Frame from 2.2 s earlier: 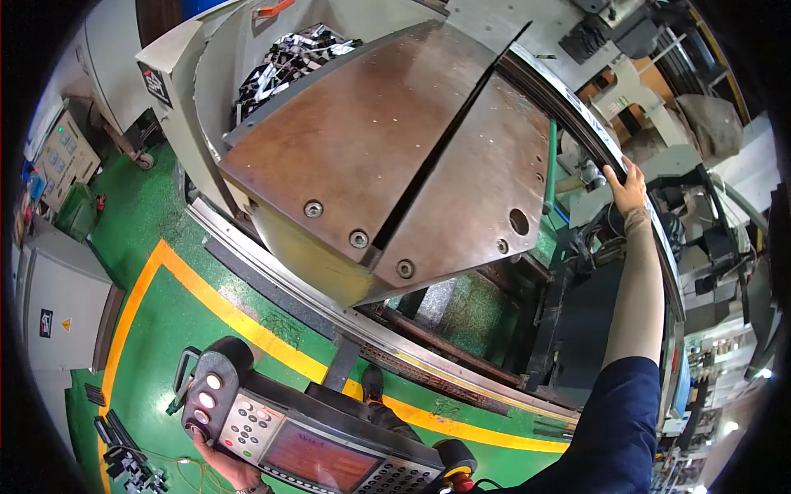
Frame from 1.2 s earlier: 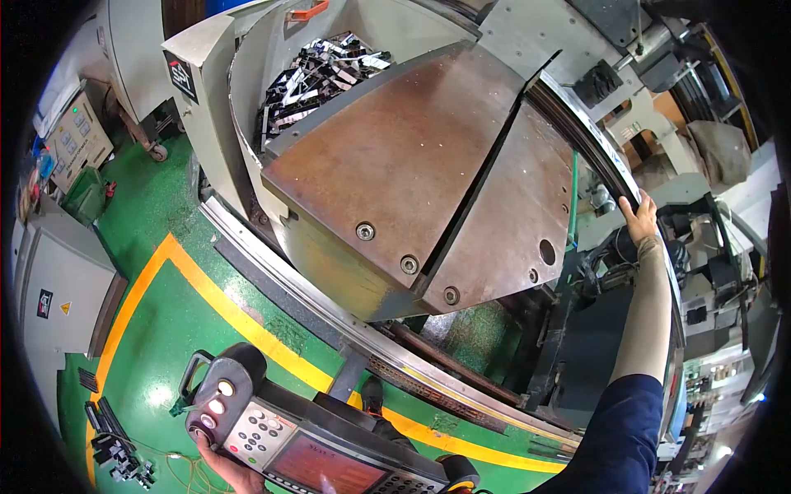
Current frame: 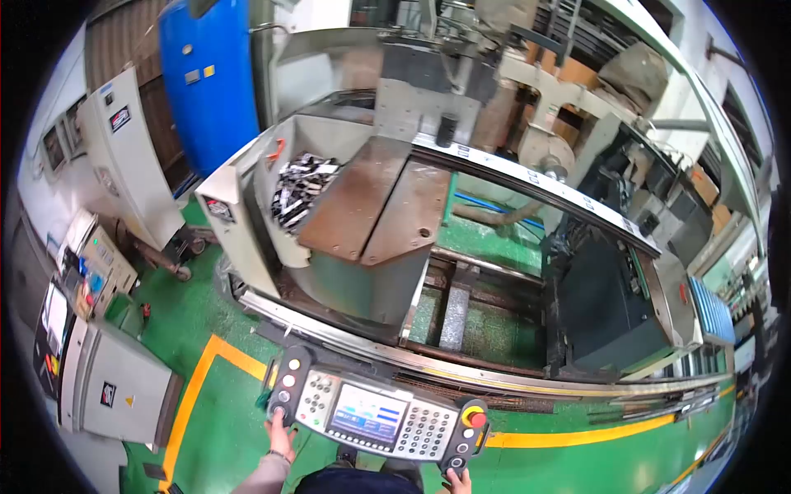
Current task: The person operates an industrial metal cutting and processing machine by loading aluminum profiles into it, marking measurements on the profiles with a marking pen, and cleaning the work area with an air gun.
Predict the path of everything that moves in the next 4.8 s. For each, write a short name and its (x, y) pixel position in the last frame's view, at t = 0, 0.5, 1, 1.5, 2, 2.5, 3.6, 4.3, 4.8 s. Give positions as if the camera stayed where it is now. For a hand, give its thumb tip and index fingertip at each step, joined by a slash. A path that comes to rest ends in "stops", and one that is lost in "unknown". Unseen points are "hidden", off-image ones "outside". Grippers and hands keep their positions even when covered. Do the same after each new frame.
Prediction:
right hand: (446, 471)/(455, 462) (456, 464)/(458, 457) (459, 464)/(460, 459) (457, 461)/(459, 458) (457, 463)/(460, 461) (456, 464)/(479, 456) stops

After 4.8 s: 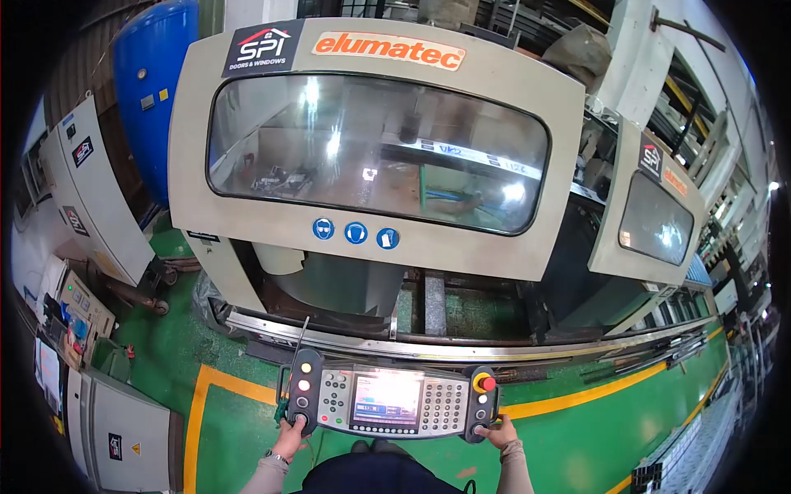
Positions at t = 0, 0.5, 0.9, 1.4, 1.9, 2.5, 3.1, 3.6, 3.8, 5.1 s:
left hand: (301, 418)/(293, 418) (308, 419)/(301, 420) (311, 418)/(303, 420) (304, 418)/(292, 418) (307, 417)/(305, 418) stops

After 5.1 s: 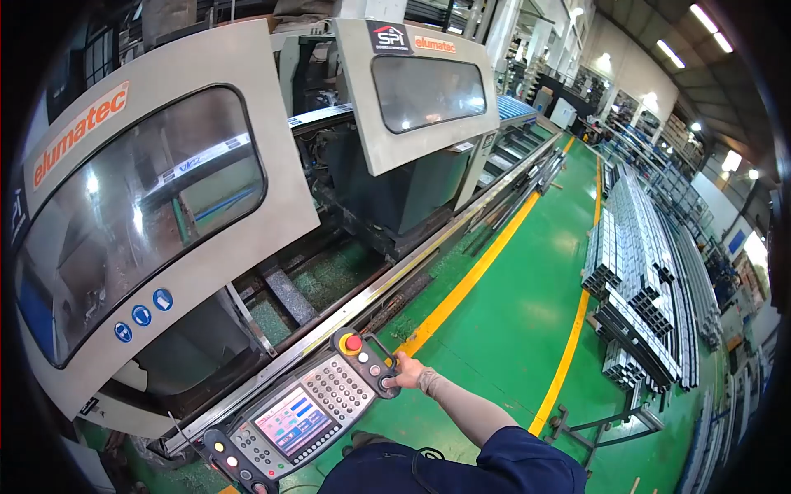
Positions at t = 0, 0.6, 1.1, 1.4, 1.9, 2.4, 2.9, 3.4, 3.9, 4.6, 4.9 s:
right hand: (386, 384)/(397, 357) (387, 385)/(396, 356) (385, 386)/(394, 356) (386, 385)/(395, 356) (398, 376)/(396, 357) (387, 386)/(396, 357) (385, 383)/(392, 380) (388, 388)/(393, 388) (456, 453)/(463, 444) (453, 440)/(455, 432) (469, 442)/(474, 436)

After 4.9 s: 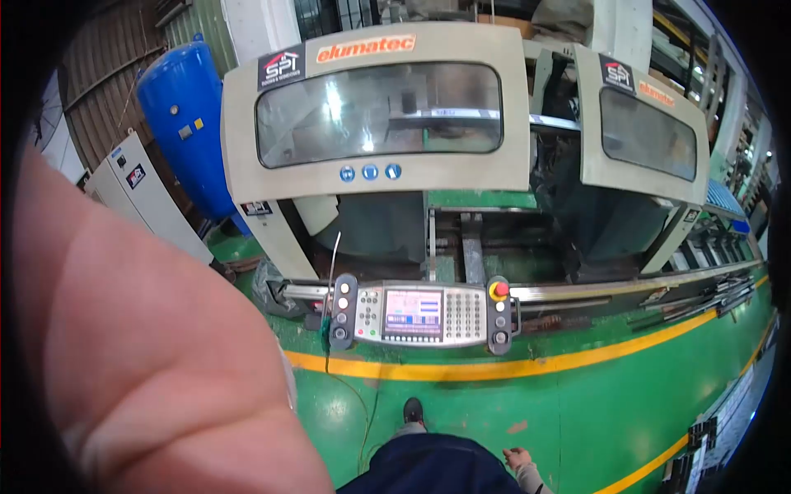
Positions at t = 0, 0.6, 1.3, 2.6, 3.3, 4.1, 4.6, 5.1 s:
green air gun with long metal nozzle: (325, 327) (325, 327) (325, 327) (311, 314) (429, 306) (366, 226) (323, 140) (332, 158)
right hand: (503, 452)/(510, 453) (537, 404)/(540, 396) unknown

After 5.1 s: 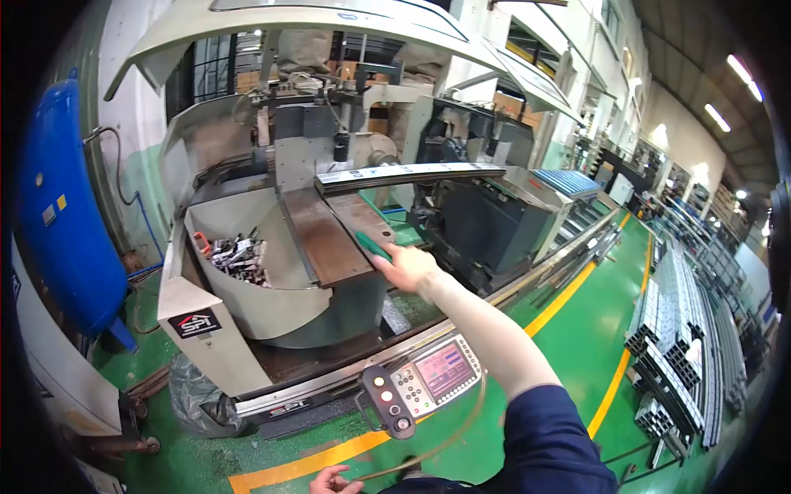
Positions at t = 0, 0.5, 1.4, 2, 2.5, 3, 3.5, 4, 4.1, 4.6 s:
green air gun with long metal nozzle: (368, 243) (588, 285) (536, 191) (566, 233) (504, 245) (500, 193) (513, 180) (517, 183) (517, 191) (573, 236)
left hand: (359, 483)/(350, 470) (453, 420)/(451, 410) (547, 336)/(543, 336) (543, 340)/(538, 337) (514, 368)/(508, 361) (482, 375)/(475, 367) (509, 306)/(504, 302) (519, 285)/(513, 282) (519, 286)/(513, 282) (516, 321)/(511, 314)
right hand: (380, 261)/(388, 252) (587, 284)/(586, 290) (544, 197)/(544, 198) (569, 235)/(571, 236) (532, 250)/(526, 240) (504, 198)/(507, 195) (514, 183)/(518, 183) (517, 186)/(520, 190) (519, 193)/(522, 196) (570, 238)/(571, 240)

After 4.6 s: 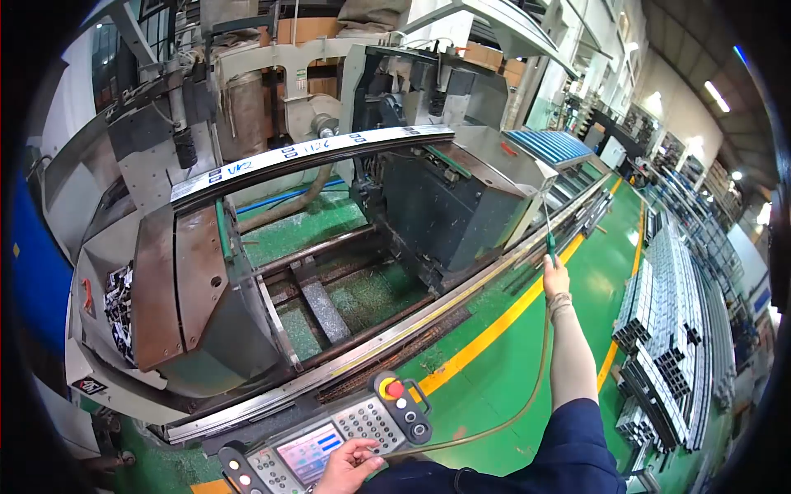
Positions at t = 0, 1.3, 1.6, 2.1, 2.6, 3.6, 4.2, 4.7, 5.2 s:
green air gun with long metal nozzle: (551, 245) (161, 232) (179, 216) (454, 140) (474, 147) (455, 241) outside outside outside
left hand: (379, 459)/(377, 443) outside outside (372, 481)/(369, 468) (446, 407)/(443, 393) outside outside outside outside
right hand: (542, 258)/(546, 257) (171, 249)/(182, 219) (188, 251)/(199, 219) (451, 152)/(462, 151) (472, 158)/(479, 153) (462, 271)/(465, 268) outside/(185, 480) outside outside/(350, 482)

